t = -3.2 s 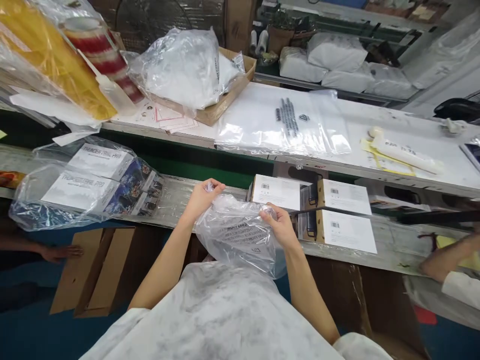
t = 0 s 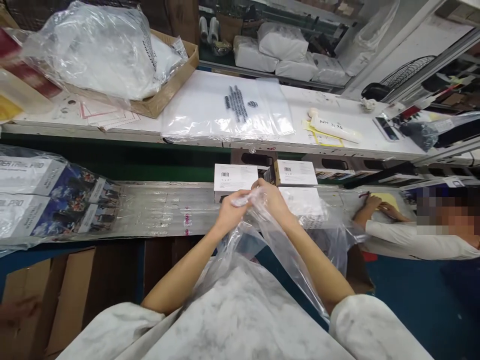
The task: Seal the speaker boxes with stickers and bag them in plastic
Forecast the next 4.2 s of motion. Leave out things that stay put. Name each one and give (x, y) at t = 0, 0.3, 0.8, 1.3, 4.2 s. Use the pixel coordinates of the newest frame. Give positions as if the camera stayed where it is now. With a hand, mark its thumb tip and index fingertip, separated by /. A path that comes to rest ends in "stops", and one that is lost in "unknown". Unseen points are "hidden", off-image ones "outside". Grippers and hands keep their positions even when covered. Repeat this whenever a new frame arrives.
white-topped speaker box: (235, 182) (235, 182) (235, 182) (235, 182) (218, 199)
clear plastic bag: (289, 245) (281, 240) (284, 237) (280, 245) (226, 213)
clear plastic bag: (225, 255) (221, 245) (212, 248) (209, 249) (173, 248)
left hand: (257, 201)/(251, 192) (241, 201)/(241, 197) (233, 207)/(228, 212) (243, 232)/(244, 226) (189, 192)/(193, 200)
right hand: (252, 193)/(251, 191) (272, 194)/(263, 193) (288, 188)/(284, 193) (249, 186)/(254, 198) (246, 181)/(250, 192)

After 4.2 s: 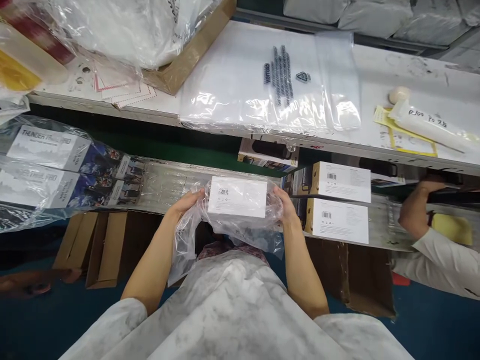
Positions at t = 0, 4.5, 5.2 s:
white-topped speaker box: (237, 200) (170, 184) (112, 162)
clear plastic bag: (244, 218) (168, 179) (114, 161)
clear plastic bag: (185, 245) (123, 230) (110, 252)
left hand: (206, 188)/(210, 195) (131, 189)/(143, 170) (45, 197)/(85, 205)
right hand: (273, 186)/(275, 197) (182, 199)/(186, 164) (111, 223)/(127, 198)

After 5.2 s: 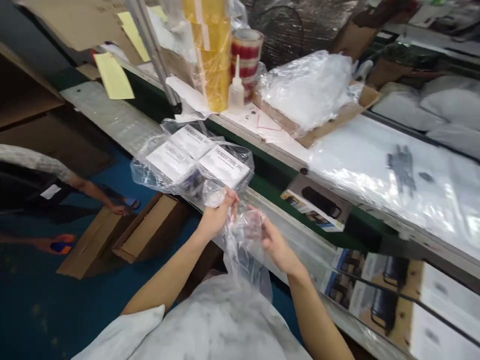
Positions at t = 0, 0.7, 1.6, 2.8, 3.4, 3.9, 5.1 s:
white-topped speaker box: (427, 335) (427, 335) (427, 335) (427, 335) (422, 334) (375, 318) (395, 345)
clear plastic bag: (244, 250) outside outside outside outside (386, 355) outside
left hand: (236, 188)/(235, 200) (356, 278)/(336, 265) outside outside (429, 304)/(407, 296) (365, 284)/(347, 282) (377, 343)/(360, 341)
right hand: (259, 227)/(253, 207) outside outside outside outside/(452, 358) (447, 331)/(426, 338) (461, 340)/(444, 346)

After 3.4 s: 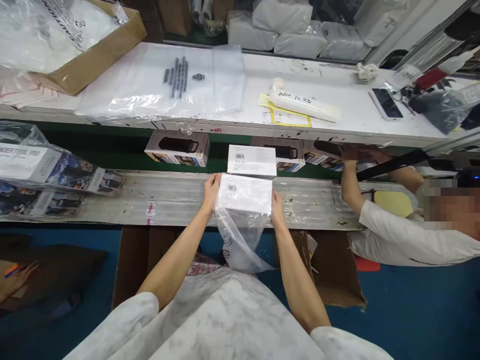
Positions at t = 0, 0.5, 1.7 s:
white-topped speaker box: (245, 196) (214, 207) (223, 215)
clear plastic bag: (244, 228) (214, 225) (223, 225)
left hand: (223, 174)/(224, 178) (191, 188)/(188, 196) (194, 221)/(199, 229)
right hand: (269, 190)/(265, 198) (239, 184)/(241, 197) (240, 183)/(247, 194)

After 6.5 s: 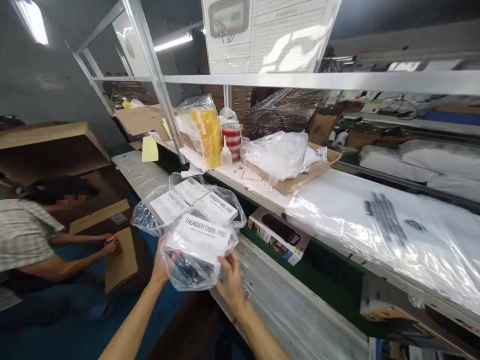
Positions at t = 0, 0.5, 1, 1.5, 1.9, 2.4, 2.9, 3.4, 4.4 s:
white-topped speaker box: (198, 245) (193, 237) (189, 231) (186, 225) stops
clear plastic bag: (197, 255) (191, 246) (186, 238) (183, 232) stops
clear plastic bag: hidden hidden (397, 226) (396, 231) (430, 240) outside hidden outside hidden
right hand: (217, 279)/(219, 257) (272, 280)/(265, 269) (325, 204)/(324, 206) (381, 212)/(386, 224) (406, 237)/(409, 249) outside outside outside unknown

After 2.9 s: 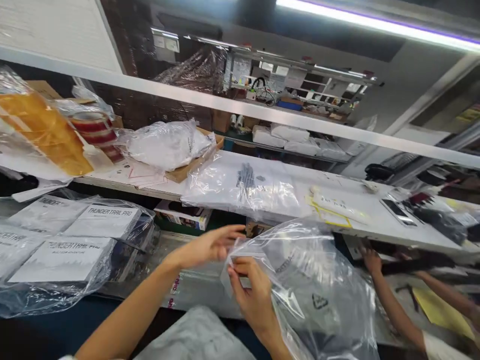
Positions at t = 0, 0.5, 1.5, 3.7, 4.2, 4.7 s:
white-topped speaker box: (302, 251) (302, 251) (302, 251) hidden hidden (277, 292)
clear plastic bag: (307, 290) (256, 311) (340, 328) hidden hidden (273, 294)
left hand: (232, 232)/(243, 226) (230, 271)/(228, 274) (302, 293)/(288, 304) unknown
right hand: (234, 271)/(232, 272) (224, 313)/(226, 305) (374, 288)/(364, 293) unknown

